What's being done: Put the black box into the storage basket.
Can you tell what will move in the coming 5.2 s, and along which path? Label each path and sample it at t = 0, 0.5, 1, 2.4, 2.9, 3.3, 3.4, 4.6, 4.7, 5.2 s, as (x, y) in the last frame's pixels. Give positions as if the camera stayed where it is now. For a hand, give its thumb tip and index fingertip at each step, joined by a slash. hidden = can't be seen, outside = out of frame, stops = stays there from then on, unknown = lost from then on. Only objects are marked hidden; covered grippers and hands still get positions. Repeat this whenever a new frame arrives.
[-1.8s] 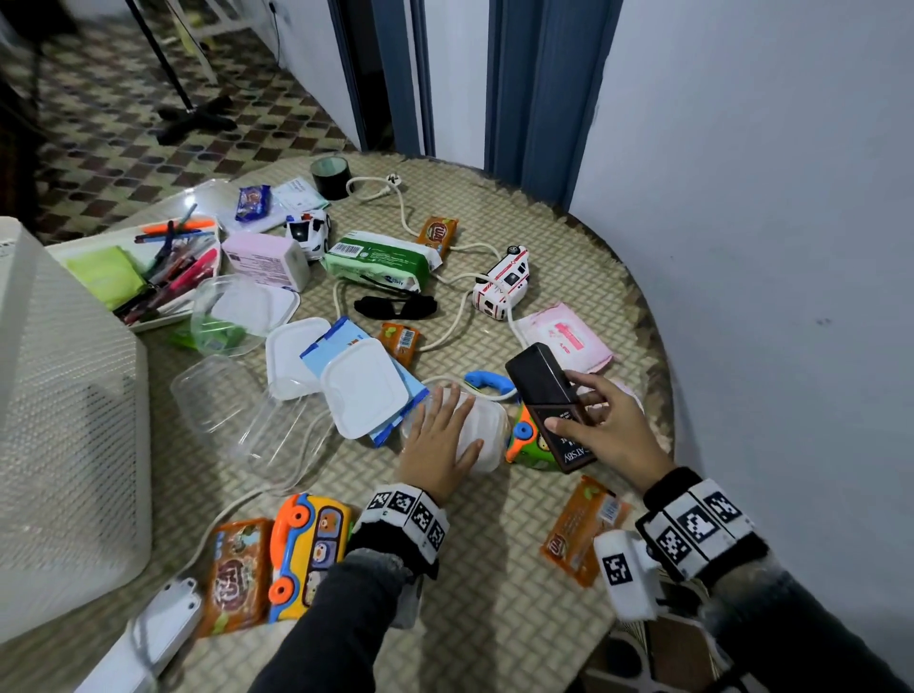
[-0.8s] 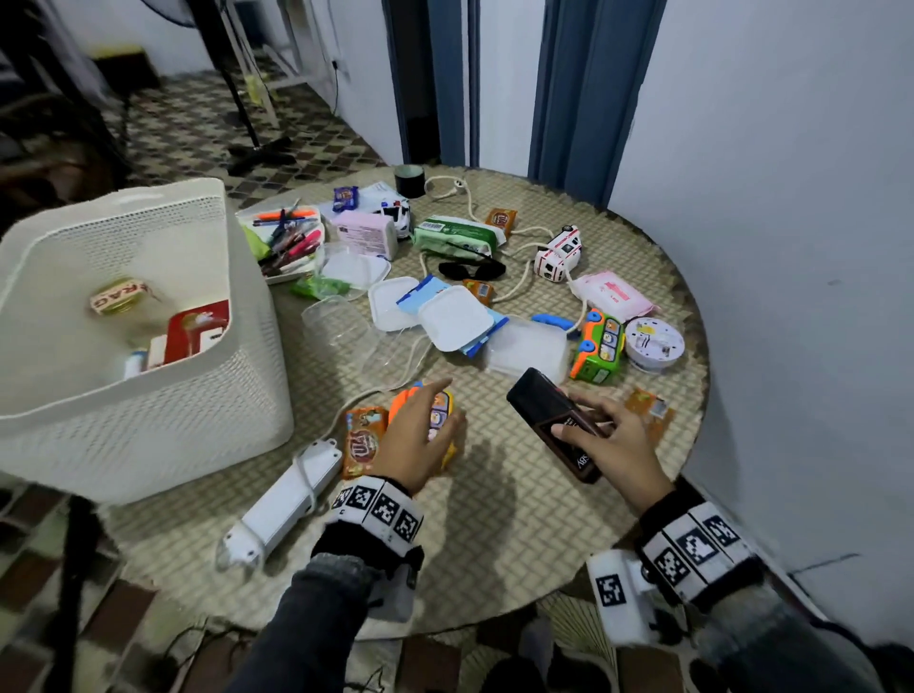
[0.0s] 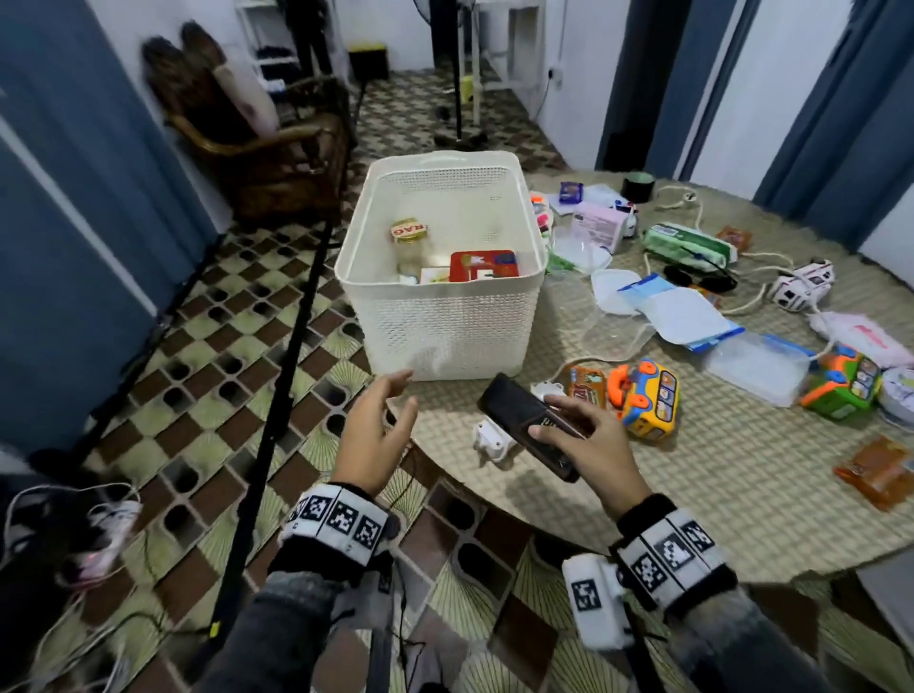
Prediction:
black Gatsby cologne box: (533, 427) (419, 314) (419, 212) (452, 192) (488, 167) (482, 176) (477, 180) (389, 277) (388, 278) (391, 285)
left hand: (412, 397)/(412, 372) (308, 308)/(311, 288) (337, 226)/(339, 212) (384, 133)/(393, 125) (451, 125)/(465, 121) (499, 173)/(517, 168) (509, 192)/(529, 185) (523, 194)/(538, 193) stops
right hand: (531, 427)/(542, 396) (416, 318)/(428, 292) (411, 205)/(422, 183) (446, 187)/(473, 172) (491, 161)/(517, 160) (491, 170)/(512, 164) (486, 174)/(509, 168) (383, 266)/(405, 269) (384, 269)/(404, 269) (384, 289)/(409, 284)

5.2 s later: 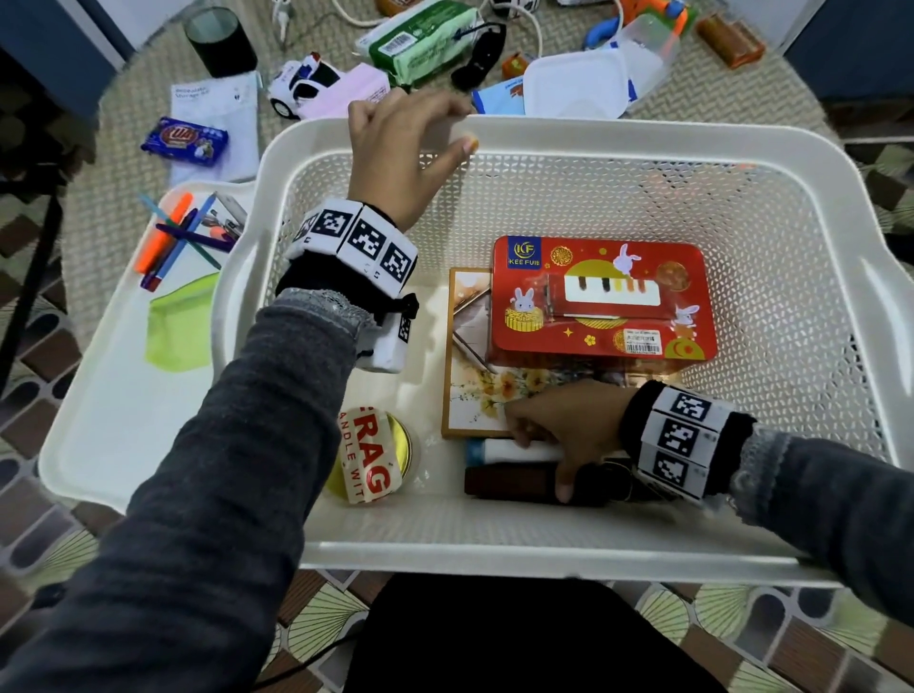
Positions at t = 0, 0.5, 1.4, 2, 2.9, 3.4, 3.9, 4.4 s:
black Gatsby cologne box: (531, 483) (532, 484) (506, 483) (503, 483) (514, 483) (535, 490) stops
left hand: (477, 138)/(467, 115) (476, 140)/(467, 117) (476, 136)/(465, 106) (477, 135)/(466, 107) (473, 136)/(465, 109) (475, 145)/(469, 116) (455, 143)/(462, 108) (59, 215)/(67, 184)
right hand: (559, 497)/(523, 445) (596, 487)/(526, 436) (576, 484)/(521, 433) (519, 486)/(444, 459) (522, 487)/(455, 461) (486, 421)/(455, 397) (491, 294)/(460, 291) (261, 168)/(210, 160)

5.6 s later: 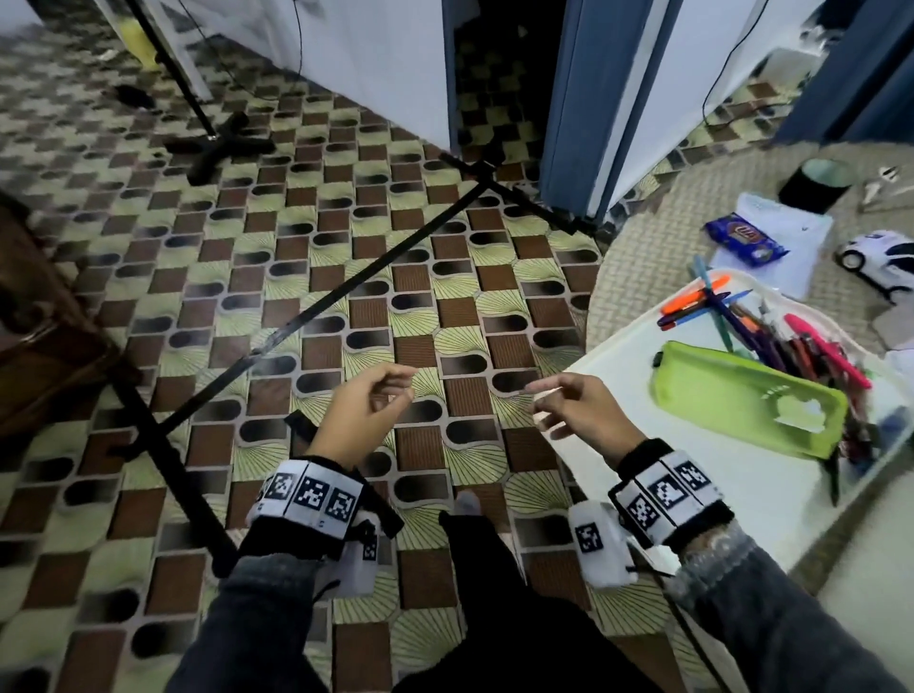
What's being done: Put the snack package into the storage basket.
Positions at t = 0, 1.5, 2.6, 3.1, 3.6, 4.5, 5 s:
blue snack package: (745, 239) (745, 239) (736, 245) (808, 227) outside outside outside
left hand: (409, 392)/(417, 371) (619, 170)/(631, 171) (726, 245)/(753, 240) (800, 237)/(821, 218) outside outside outside
right hand: (540, 399)/(527, 391) (654, 241)/(654, 231) (770, 260)/(775, 248) (816, 294)/(826, 284) outside outside outside

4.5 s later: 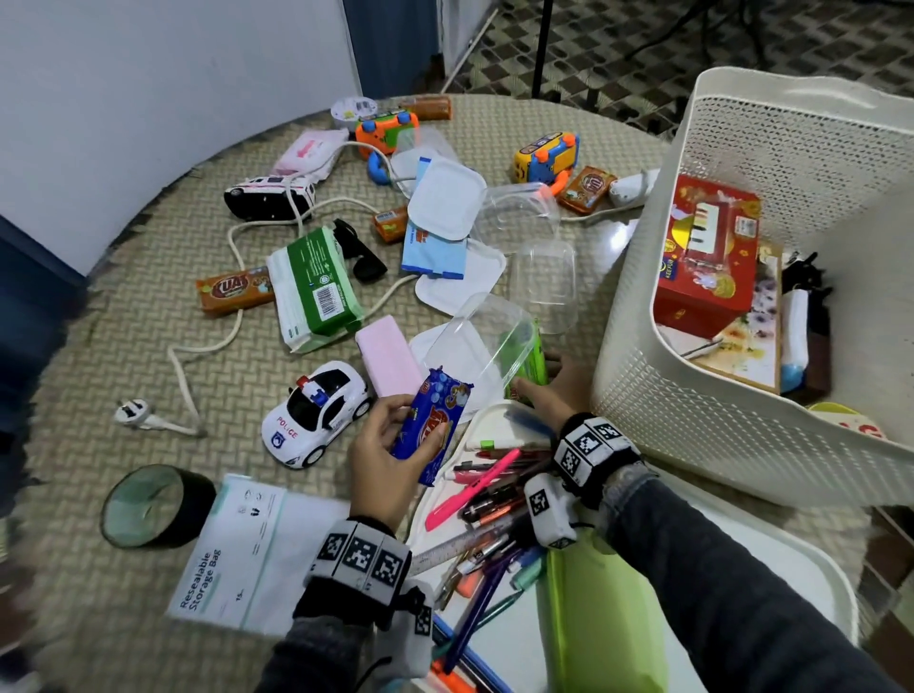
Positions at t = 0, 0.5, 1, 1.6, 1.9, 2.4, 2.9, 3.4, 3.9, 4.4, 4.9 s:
blue snack package: (433, 421) (440, 436) (501, 493) outside outside outside outside outside outside outside outside
green snack package: (528, 360) (531, 371) (577, 452) (798, 648) outside outside outside outside outside outside (913, 29)
left hand: (443, 429)/(417, 407) (449, 441)/(420, 417) (507, 493)/(473, 463) (661, 669)/(641, 650) outside outside outside outside outside outside outside
right hand: (508, 385)/(533, 362) (522, 397)/(546, 380) (598, 505)/(620, 461) outside outside outside outside outside outside outside outside

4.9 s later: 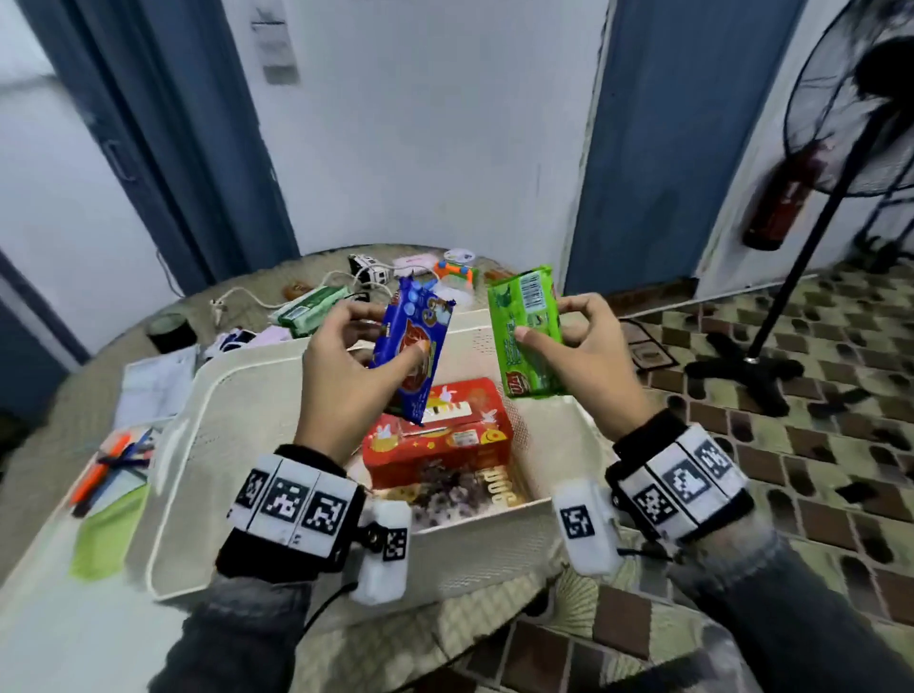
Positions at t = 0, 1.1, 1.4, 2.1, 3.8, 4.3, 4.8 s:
blue snack package: (413, 347) (287, 466) (311, 487) (319, 543) (316, 563) stops
green snack package: (526, 333) (370, 398) (372, 410) (381, 425) (351, 505) (352, 547) (340, 553)
left hand: (421, 342)/(389, 317) (297, 471)/(311, 430) (314, 500)/(316, 473) (314, 554)/(310, 537) (306, 571)/(321, 558) (296, 563)/(312, 556) (283, 561)/(307, 555)
right hand: (519, 333)/(552, 315) (365, 416)/(375, 379) (368, 424)/(365, 386) (375, 436)/(356, 405) (357, 514)/(348, 481) (362, 557)/(338, 545) (334, 564)/(345, 564)

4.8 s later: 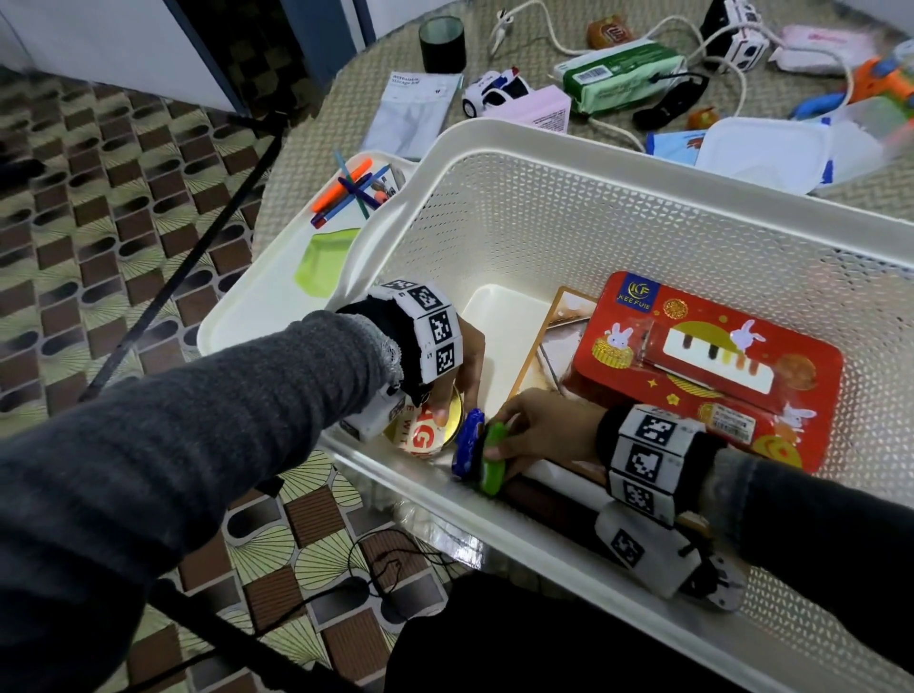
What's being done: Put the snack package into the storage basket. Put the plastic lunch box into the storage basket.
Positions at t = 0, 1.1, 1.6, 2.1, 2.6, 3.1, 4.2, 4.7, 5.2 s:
left hand: (438, 413)/(463, 415) (448, 426)/(470, 410) (540, 343)/(541, 319) outside/(907, 248) outside outside outside outside outside
right hand: (483, 452)/(494, 454) (478, 453)/(474, 419) (553, 371)/(551, 354) outside outside outside outside outside outside

